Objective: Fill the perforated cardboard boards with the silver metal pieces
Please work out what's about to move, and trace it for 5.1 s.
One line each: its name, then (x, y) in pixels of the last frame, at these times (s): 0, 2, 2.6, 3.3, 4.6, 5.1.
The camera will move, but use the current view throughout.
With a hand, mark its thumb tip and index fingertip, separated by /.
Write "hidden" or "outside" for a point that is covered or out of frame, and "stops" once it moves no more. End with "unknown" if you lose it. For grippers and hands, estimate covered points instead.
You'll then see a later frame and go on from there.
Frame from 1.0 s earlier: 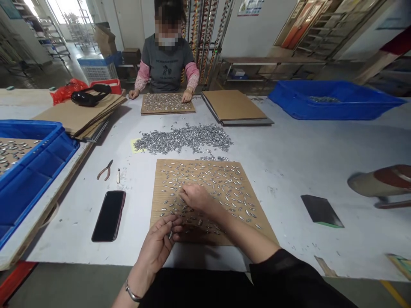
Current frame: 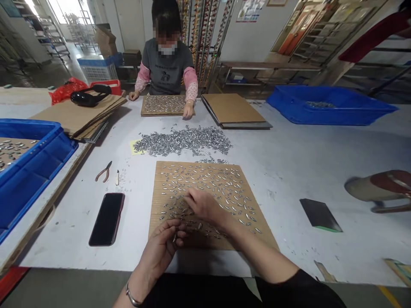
handful of silver metal pieces: (175, 235) (167, 232) (158, 234) (163, 233) (153, 241) (158, 230)
left hand: (178, 227)/(178, 223) (173, 222)/(174, 218) (158, 224)/(158, 223) (162, 220)/(172, 220) (155, 219)/(157, 229) unknown
right hand: (185, 199)/(186, 203) (169, 236)/(172, 234) (171, 196)/(174, 201) (167, 228)/(167, 230) (173, 189)/(173, 195) (166, 221)/(163, 219)

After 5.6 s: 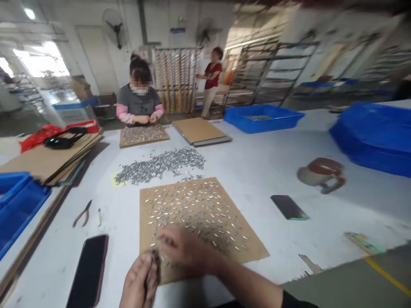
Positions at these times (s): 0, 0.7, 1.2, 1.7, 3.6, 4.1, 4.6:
left hand: (151, 257)/(147, 261) (144, 245)/(144, 254) (151, 233)/(150, 237) (162, 243)/(167, 257) (145, 213)/(146, 214) (146, 209)/(150, 209) (140, 213)/(137, 212)
right hand: (162, 240)/(160, 243) (161, 217)/(163, 221) (179, 220)/(181, 226) (173, 268)/(171, 271) (189, 260)/(187, 268) (197, 251)/(197, 261) (243, 211)/(240, 214)

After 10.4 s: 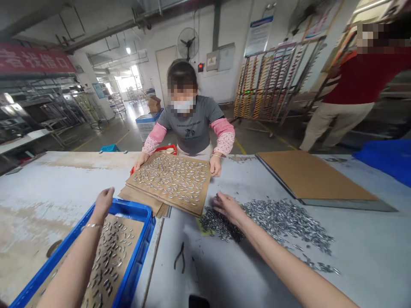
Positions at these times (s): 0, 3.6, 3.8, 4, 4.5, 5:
cardboard board covered with silver pieces: (172, 178) (91, 296) (87, 294) (85, 298) (88, 294) (89, 301)
left hand: (120, 185)/(116, 186) outside outside outside outside outside
right hand: (216, 191)/(217, 196) (116, 215)/(119, 221) (115, 215)/(118, 221) stops

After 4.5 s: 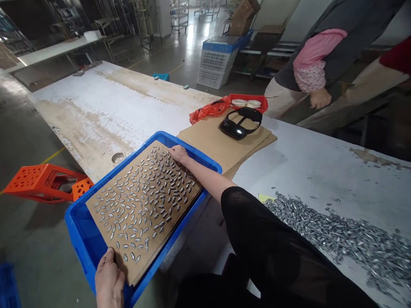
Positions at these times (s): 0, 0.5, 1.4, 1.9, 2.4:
right hand: (169, 150)/(170, 156) (168, 151)/(169, 153) (178, 157)/(173, 156) (177, 157)/(173, 156) (183, 158)/(179, 154)

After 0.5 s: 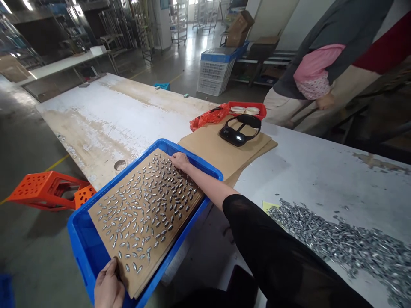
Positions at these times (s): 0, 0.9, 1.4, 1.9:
right hand: (170, 157)/(171, 160) (180, 164)/(175, 163) (179, 164)/(175, 163) (185, 165)/(181, 161)

